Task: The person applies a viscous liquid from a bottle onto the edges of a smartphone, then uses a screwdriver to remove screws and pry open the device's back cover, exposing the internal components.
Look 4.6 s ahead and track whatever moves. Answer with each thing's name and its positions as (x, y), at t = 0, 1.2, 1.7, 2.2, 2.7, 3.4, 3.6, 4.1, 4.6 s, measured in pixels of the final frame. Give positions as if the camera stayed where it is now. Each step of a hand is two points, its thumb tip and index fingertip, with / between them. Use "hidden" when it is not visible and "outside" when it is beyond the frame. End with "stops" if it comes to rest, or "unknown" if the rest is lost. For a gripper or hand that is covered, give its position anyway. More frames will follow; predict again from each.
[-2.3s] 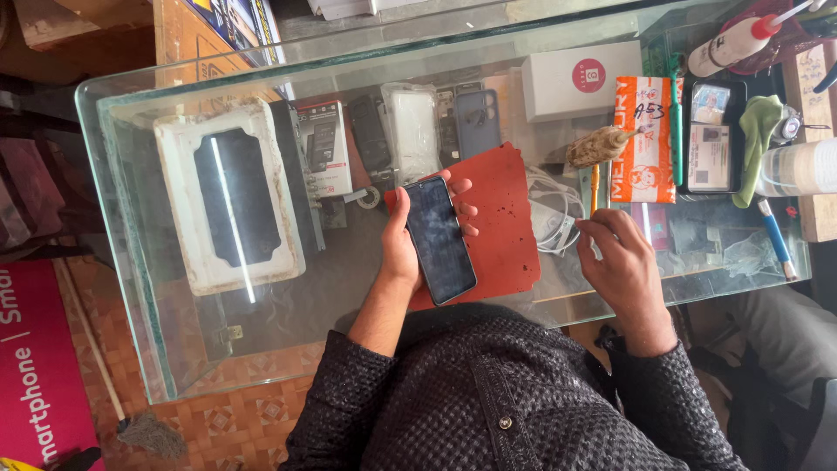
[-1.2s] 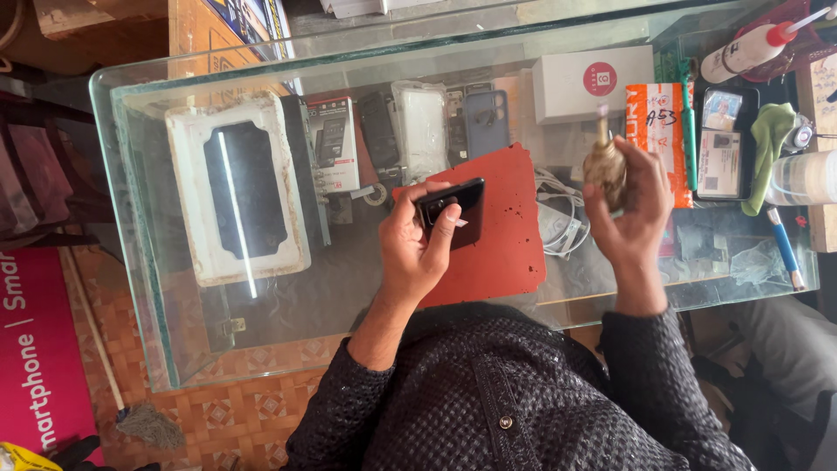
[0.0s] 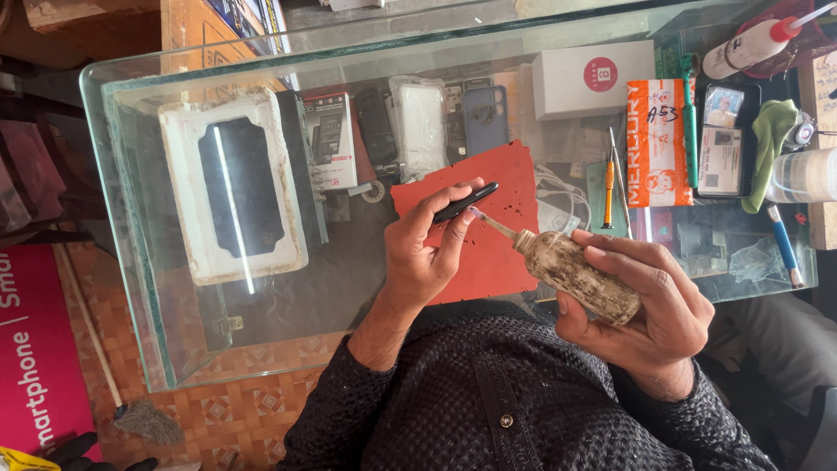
black smartphone: (464, 203) (454, 201) (431, 205) (417, 207) (418, 205) (413, 202) (412, 201) (400, 200) (434, 198)
grimy squeeze bottle with nozzle: (577, 275) (600, 253) (568, 245) (538, 247) (532, 247) (539, 256) (542, 260) (574, 248) (579, 237)
left hand: (471, 214)/(465, 190) (462, 208)/(458, 190) (425, 197)/(424, 183) (391, 192)/(392, 181) (391, 191)/(391, 180) (380, 186)/(379, 173) (377, 187)/(376, 174) (372, 192)/(364, 173) (392, 215)/(383, 200)
right hand: (558, 286)/(600, 251) (579, 256)/(625, 222) (552, 255)/(582, 222) (525, 260)/(554, 228) (521, 261)/(548, 227) (530, 268)/(550, 235) (533, 272)/(552, 239) (568, 260)/(585, 231) (569, 248)/(591, 213)

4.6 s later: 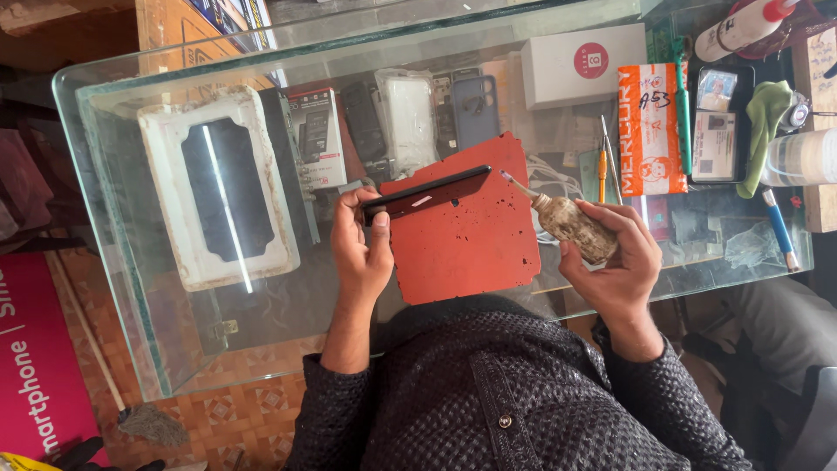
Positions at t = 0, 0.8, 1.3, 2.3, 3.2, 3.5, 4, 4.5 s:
grimy squeeze bottle with nozzle: (574, 228) (558, 233) (548, 235) (592, 224) (593, 223) (601, 229) (582, 248) (564, 241)
left hand: (385, 212)/(374, 197) (380, 218)/(370, 203) (378, 218)/(368, 202) (442, 213)/(451, 201) (466, 203)/(447, 193) (464, 197)/(424, 179) (456, 201)/(403, 189) (445, 195)/(396, 188)
right hand: (564, 239)/(585, 204) (550, 244)/(566, 209) (542, 246)/(556, 213) (583, 232)/(601, 202) (582, 229)/(601, 202) (591, 234)/(609, 208) (568, 259)/(599, 222) (549, 251)/(578, 214)

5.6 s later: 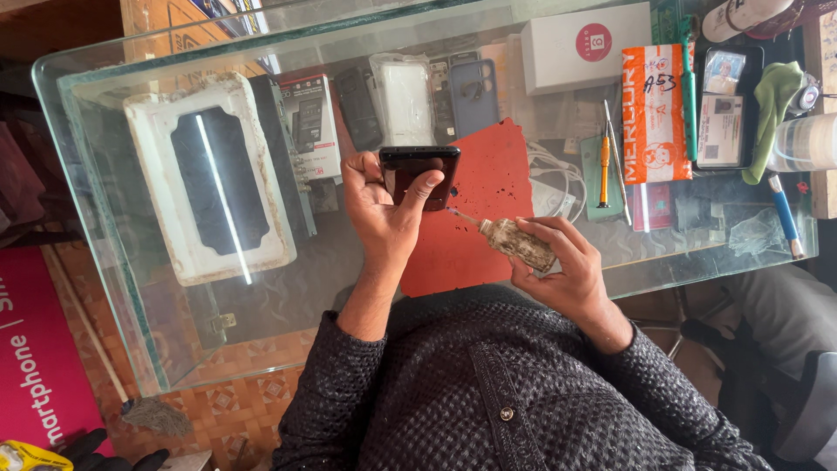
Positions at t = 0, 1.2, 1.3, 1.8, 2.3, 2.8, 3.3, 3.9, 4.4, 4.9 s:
black smartphone: (420, 175) (417, 163) (419, 163) (465, 196) (472, 204) (471, 207) (470, 209) (474, 201) (450, 208) (454, 205)
grimy squeeze bottle with nozzle: (518, 245) (560, 227) (593, 197) (629, 47) (604, 79) (574, 110) (619, 49) stops
left hand: (434, 176)/(386, 169) (410, 159)/(385, 162) (412, 162)/(387, 164) (475, 191)/(449, 177) (497, 199)/(476, 180) (492, 204)/(475, 186) (502, 202)/(483, 188) (486, 215)/(471, 189) (398, 211)/(435, 200) (399, 202)/(431, 195)
right hand: (515, 255)/(524, 219) (553, 240)/(564, 206) (590, 208)/(607, 179) (613, 48)/(660, 4) (593, 142)/(623, 101) (562, 126)/(569, 82) (585, 71)/(650, 12) (518, 198)/(518, 183) (467, 225)/(472, 192) (463, 228)/(472, 209)

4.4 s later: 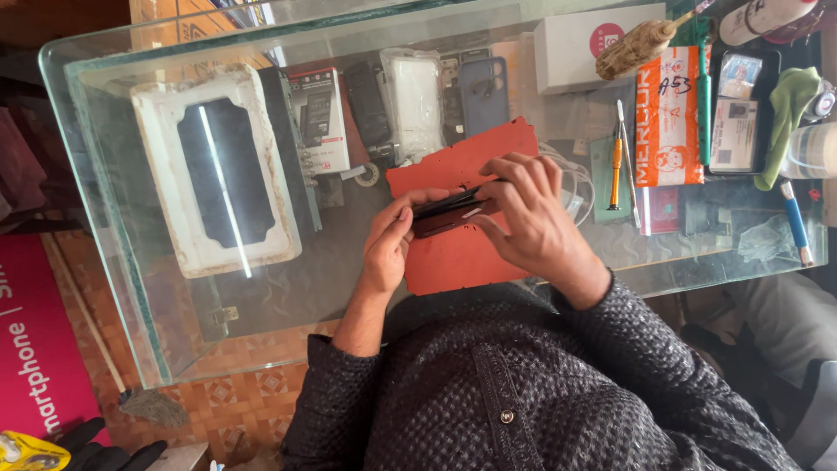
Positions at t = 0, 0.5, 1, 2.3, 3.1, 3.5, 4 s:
black smartphone: (458, 207) (461, 204) (471, 195) (475, 206) stops
dark phone back cover: (458, 218) (461, 217) (471, 245) (515, 76) (515, 76) (515, 76) (526, 77)
orange screwdriver: (616, 166) (616, 166) (616, 166) (616, 166) (528, 108) (577, 120) hidden
left hand: (405, 208)/(442, 198) (406, 199)/(438, 193) (416, 197)/(432, 178) (470, 241)/(448, 184) (482, 241)/(456, 183) stops
right hand: (474, 223)/(481, 191) (469, 227)/(480, 207) (497, 258)/(500, 252) (594, 178)/(622, 174) (551, 129)/(528, 108) (628, 76)/(608, 87) (529, 111)/(556, 80)

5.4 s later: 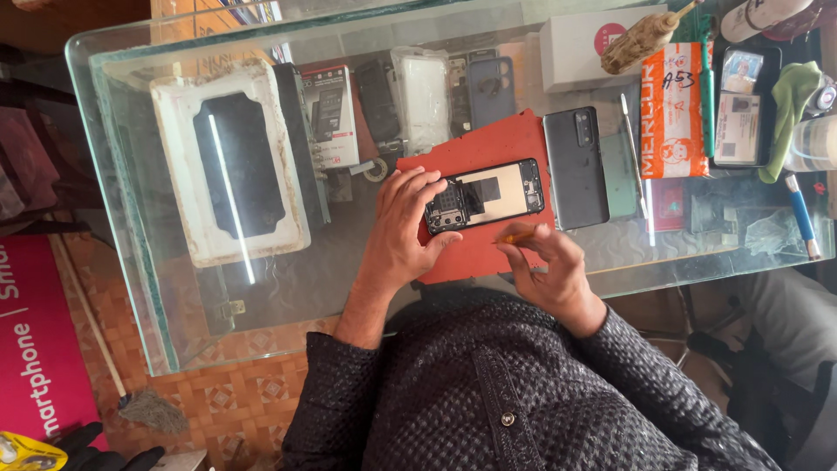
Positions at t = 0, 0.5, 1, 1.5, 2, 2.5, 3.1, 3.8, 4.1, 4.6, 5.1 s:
orange screwdriver: (515, 237) (489, 218) (478, 225) (476, 222) (474, 215) (478, 215) (482, 212) (483, 184) (484, 186) (483, 190) (477, 195)
left hand: (462, 239)/(442, 184) (442, 236)/(434, 188) (425, 218)/(412, 175) (425, 219)/(414, 176) (424, 218)/(414, 174) (424, 219)/(417, 176) (452, 229)/(451, 216) (436, 206)/(434, 197) stops
right hand: (508, 243)/(539, 221) (485, 225)/(508, 210) (471, 230)/(473, 216) (478, 243)/(476, 229) (467, 227)/(473, 208) (466, 233)/(488, 196) (491, 219)/(501, 200) (481, 198)/(501, 169) (481, 198)/(501, 171) (480, 200)/(493, 177) (463, 199)/(475, 180)

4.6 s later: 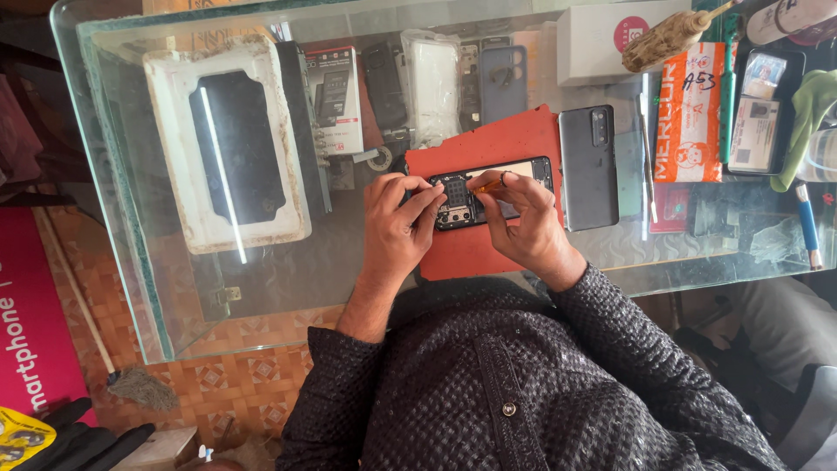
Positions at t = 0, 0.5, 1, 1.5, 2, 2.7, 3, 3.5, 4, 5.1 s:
orange screwdriver: (490, 186) (484, 190) (481, 188) (485, 183) (474, 190) (478, 188) (478, 190) (492, 179) (491, 174) (483, 188)
right hand: (486, 195)/(503, 173) (468, 193)/(483, 174) (483, 198)/(487, 183) (473, 185)/(504, 164) (485, 202)/(483, 188) (481, 205)/(491, 182) (488, 199)/(491, 189) (496, 188)/(511, 162) (494, 184)/(512, 150) (486, 190)/(491, 162)

